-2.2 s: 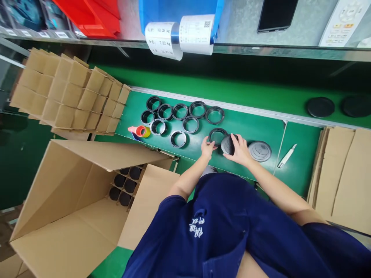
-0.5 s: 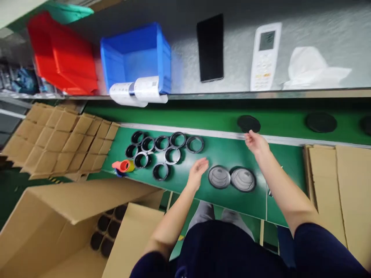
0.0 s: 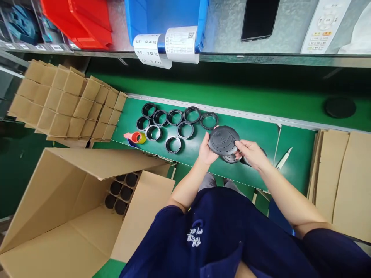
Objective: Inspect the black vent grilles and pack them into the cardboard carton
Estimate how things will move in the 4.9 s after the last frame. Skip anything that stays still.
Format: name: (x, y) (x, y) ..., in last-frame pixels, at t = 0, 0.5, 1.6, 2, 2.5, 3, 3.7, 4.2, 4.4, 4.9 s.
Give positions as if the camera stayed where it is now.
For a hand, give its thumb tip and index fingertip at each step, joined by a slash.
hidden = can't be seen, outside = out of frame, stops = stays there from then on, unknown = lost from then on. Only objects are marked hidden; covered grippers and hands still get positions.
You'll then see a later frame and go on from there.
black round vent grille: (224, 141) (213, 148) (224, 137) (217, 131) (222, 129) (266, 137) stops
black round vent grille: (339, 107) (339, 107) (339, 107) (339, 107) (339, 107) (309, 100) (228, 139) (222, 141) (220, 149) (215, 148)
black plastic ring: (209, 120) (209, 120) (209, 122) (213, 137) (222, 130) (264, 138) stops
left hand: (206, 131)/(218, 127) (195, 137)/(211, 131) (205, 122)/(199, 122) (211, 136)/(210, 133) (215, 126)/(213, 124) (234, 130)/(232, 129) (216, 130)/(227, 126) (207, 135)/(222, 132) (209, 138)/(222, 138) (174, 151)/(167, 151)
right hand: (234, 143)/(234, 152) (221, 145)/(215, 141) (215, 146)/(224, 125) (212, 142)/(216, 121) (239, 111)/(242, 105) (314, 92)/(319, 100) (240, 135)/(231, 133) (235, 143)/(225, 132) (216, 163)/(214, 138) (211, 158)/(212, 136)

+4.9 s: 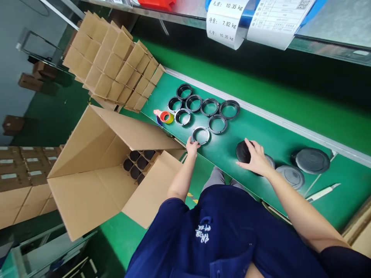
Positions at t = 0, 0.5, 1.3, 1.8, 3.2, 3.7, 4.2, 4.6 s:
black round vent grille: (268, 162) (268, 162) (259, 165) hidden (162, 161) stops
black round vent grille: (289, 178) (289, 178) (289, 178) (289, 178) (289, 178) (285, 174) (256, 166) (179, 170)
black round vent grille: (243, 152) (232, 152) (247, 152) (187, 170) (139, 182) (147, 172) stops
black plastic ring: (201, 136) (226, 157) (245, 155) (187, 173) hidden hidden hidden hidden
left hand: (198, 141)/(191, 138) (231, 162)/(224, 150) (239, 162)/(251, 147) (196, 181)/(180, 163) (153, 172)/(155, 167) (163, 166)/(158, 155) (230, 189)/(237, 176) (173, 183)/(168, 166)
right hand: (238, 162)/(247, 139) (226, 162)/(232, 142) (249, 171)/(254, 151) unknown

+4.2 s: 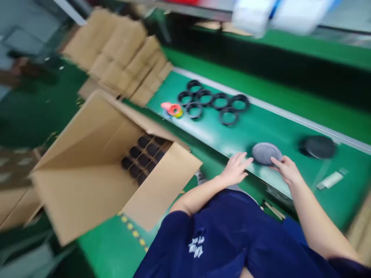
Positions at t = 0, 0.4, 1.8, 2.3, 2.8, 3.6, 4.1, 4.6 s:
black round vent grille: (267, 154) (191, 161) hidden hidden hidden hidden hidden (164, 155)
flat cardboard sheet: outside outside outside outside outside outside (310, 222) outside
left hand: (246, 175)/(253, 160) (185, 172)/(181, 153) unknown
right hand: (260, 158)/(271, 163) (196, 159)/(200, 157) (325, 169)/(324, 166) outside outside outside unknown

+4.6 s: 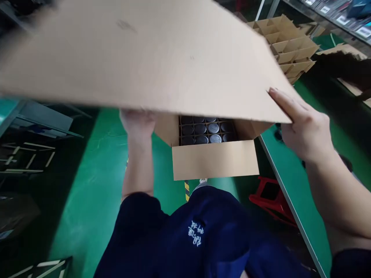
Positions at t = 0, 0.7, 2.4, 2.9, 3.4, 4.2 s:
flat cardboard sheet: (151, 58) (205, 93) (227, 114) (223, 121) (219, 127) hidden
right hand: (291, 116)/(274, 93) (241, 115)/(236, 108) (229, 166)/(229, 160) unknown

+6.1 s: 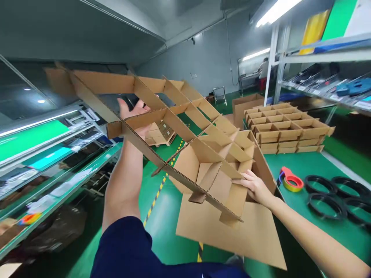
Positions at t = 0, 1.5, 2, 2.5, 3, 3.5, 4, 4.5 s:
cardboard grid divider: (174, 135) (221, 175) (223, 180) (225, 177) (223, 180) (229, 179) (221, 174) (226, 173)
left hand: (122, 94)/(152, 95) (192, 157)/(193, 159) (196, 162)/(195, 166) (195, 168)/(193, 164) (196, 169)/(195, 165) (200, 174)/(202, 171) (208, 191)/(209, 189) (265, 218)/(269, 219)

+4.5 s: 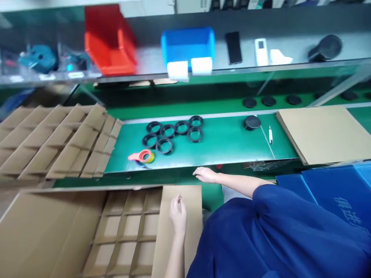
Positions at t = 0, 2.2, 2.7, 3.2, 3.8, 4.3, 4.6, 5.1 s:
black round vent grille: (252, 122) hidden outside stops
black round vent grille: (249, 103) (249, 103) (249, 103) (249, 103) (249, 103) (240, 103) (236, 100) (242, 122)
group of three black plastic rings: (191, 128) (191, 128) (189, 129) (218, 129) (230, 126) stops
group of four black plastic rings: (159, 137) (159, 137) (159, 137) (159, 137) (164, 133) (178, 134) (194, 123) (201, 125)

